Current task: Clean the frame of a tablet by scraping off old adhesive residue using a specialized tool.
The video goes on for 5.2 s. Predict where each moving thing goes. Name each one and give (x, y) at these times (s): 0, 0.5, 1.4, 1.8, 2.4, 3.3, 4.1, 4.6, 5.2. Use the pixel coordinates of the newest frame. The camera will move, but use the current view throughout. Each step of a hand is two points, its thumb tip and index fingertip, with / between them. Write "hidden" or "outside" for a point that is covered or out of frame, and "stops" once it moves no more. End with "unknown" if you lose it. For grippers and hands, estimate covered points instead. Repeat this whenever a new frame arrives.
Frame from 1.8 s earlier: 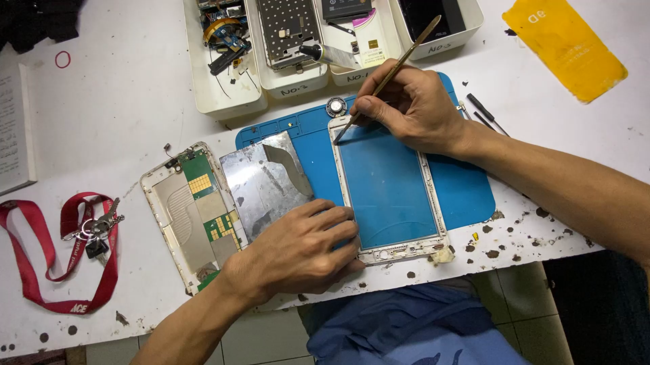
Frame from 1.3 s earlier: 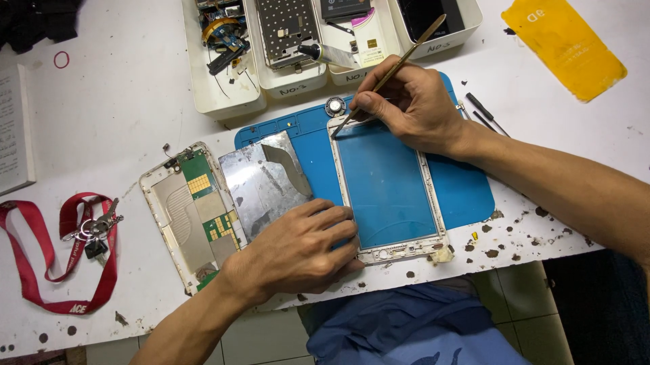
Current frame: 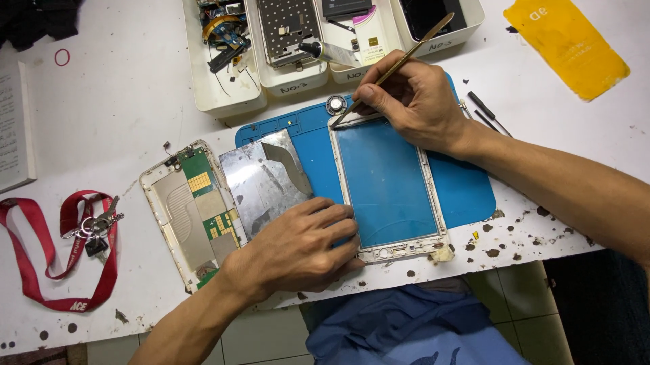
brass scraping tool: (393, 71) (394, 74) (402, 109) (405, 96) (402, 111) (406, 97) (405, 118) (407, 120) (405, 127)
right hand: (361, 92)/(361, 87) (359, 98)/(363, 91) (370, 119)/(350, 121) (374, 101)/(352, 112) (368, 121)/(351, 127) (355, 114)/(357, 113) (357, 119)/(351, 128) (358, 122)/(354, 136) (354, 118)/(350, 141)

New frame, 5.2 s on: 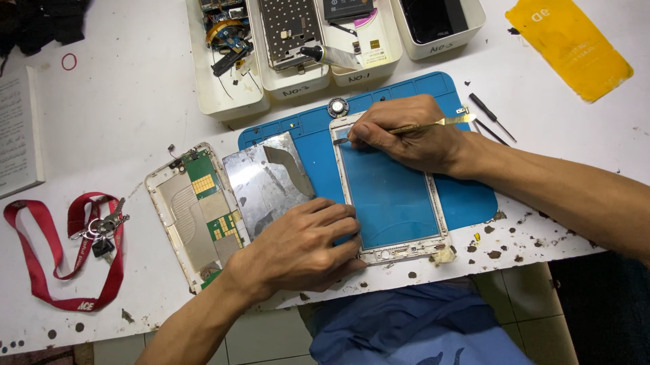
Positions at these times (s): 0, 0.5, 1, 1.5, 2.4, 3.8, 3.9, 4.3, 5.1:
brass scraping tool: (406, 129) (407, 124) (407, 125) (407, 127) (407, 129) (406, 111) (405, 111) (407, 114) (407, 119)
right hand: (355, 121)/(352, 143) (355, 117)/(353, 141) (356, 115)/(355, 140) (354, 121)/(354, 144) (354, 127)/(358, 150) (354, 106)/(355, 135) (355, 101)/(352, 128) (355, 106)/(353, 133) (356, 112)/(355, 138)

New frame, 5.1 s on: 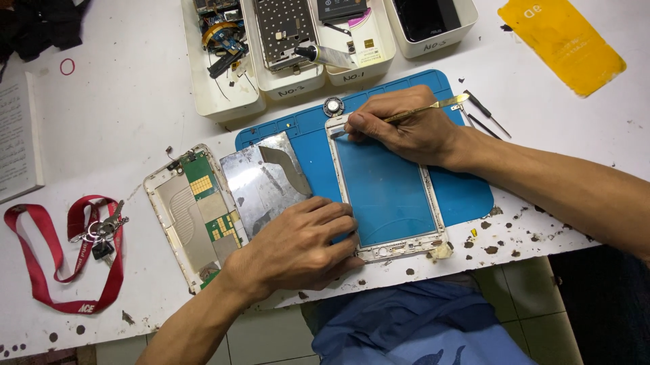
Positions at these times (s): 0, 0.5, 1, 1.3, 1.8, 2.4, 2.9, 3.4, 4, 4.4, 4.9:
brass scraping tool: (400, 117) (402, 134) (401, 142) (392, 141) (421, 119) (406, 162) (396, 170) (383, 199) (374, 198) (373, 196) (373, 192)
right hand: (349, 111)/(350, 137) (347, 131)/(351, 151) (351, 137)/(353, 152) (347, 136)/(347, 150) (361, 119)/(350, 114) (367, 176)/(354, 153) (365, 166)/(353, 154) (364, 185)/(349, 169) (359, 189)/(349, 173) (357, 187)/(348, 171) (360, 181)/(345, 163)

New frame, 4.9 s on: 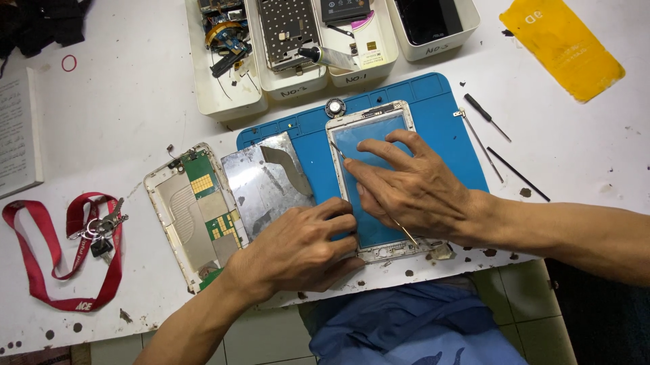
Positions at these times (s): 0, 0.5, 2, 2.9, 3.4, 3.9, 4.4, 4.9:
right hand: (361, 183)/(347, 165) (365, 176)/(347, 159) (365, 185)/(353, 173) (364, 180)/(354, 167) (364, 178)/(353, 168) (359, 173)/(346, 158) stops

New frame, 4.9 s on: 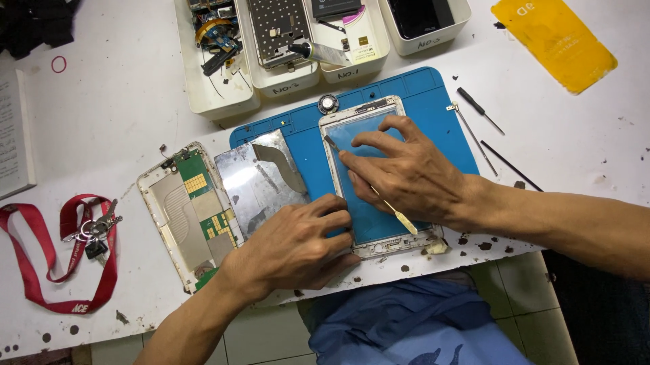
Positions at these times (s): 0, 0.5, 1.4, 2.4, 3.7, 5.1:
brass scraping tool: (371, 186) (367, 181) (369, 172) (375, 185) (426, 102) (339, 72)
left hand: (360, 254)/(344, 247) (360, 254)/(343, 247) (360, 253)/(344, 246) (358, 254)/(342, 247) (354, 259)/(345, 241) (354, 256)/(353, 257)
right hand: (352, 169)/(340, 156) (349, 165)/(340, 153) (349, 155)/(338, 146) (352, 168)/(345, 162) (383, 102)/(369, 89) (320, 119)/(316, 95)

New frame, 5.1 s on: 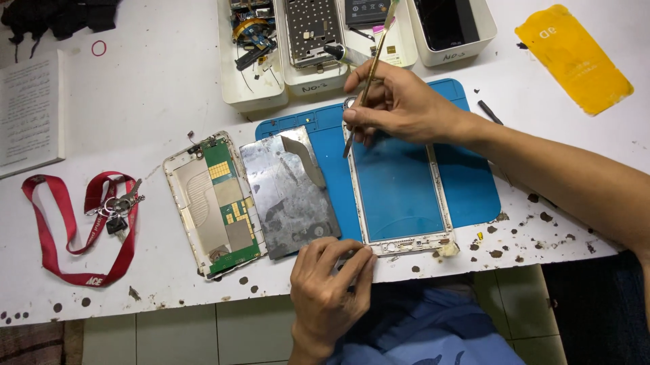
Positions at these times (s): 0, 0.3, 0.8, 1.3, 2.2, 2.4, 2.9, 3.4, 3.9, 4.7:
brass scraping tool: (371, 76) (358, 68) (364, 68) (358, 75) (389, 79) (420, 68) (443, 104) (453, 102) (454, 139) (443, 180)
white tablet frame with clear glass: (398, 181) (397, 183) (396, 182) (397, 182) (397, 182) (399, 182) (422, 180) (423, 181) (401, 191) (382, 220)
left hand: (370, 251)/(369, 251) (375, 251)/(370, 251) (374, 251)/(369, 253) (376, 251)/(369, 252) (363, 226)/(353, 216) (369, 222)/(353, 209) (450, 269)/(362, 214) (423, 258)/(371, 201) (354, 260)/(338, 191) (321, 278)/(316, 225)
right hand: (348, 118)/(346, 96) (336, 94)/(342, 81) (346, 89)/(352, 83) (339, 93)/(347, 88) (374, 103)/(370, 96) (405, 87)/(391, 95) (428, 138)/(433, 99) (437, 110)/(463, 111) (448, 147)/(453, 110) (447, 191)/(432, 161)

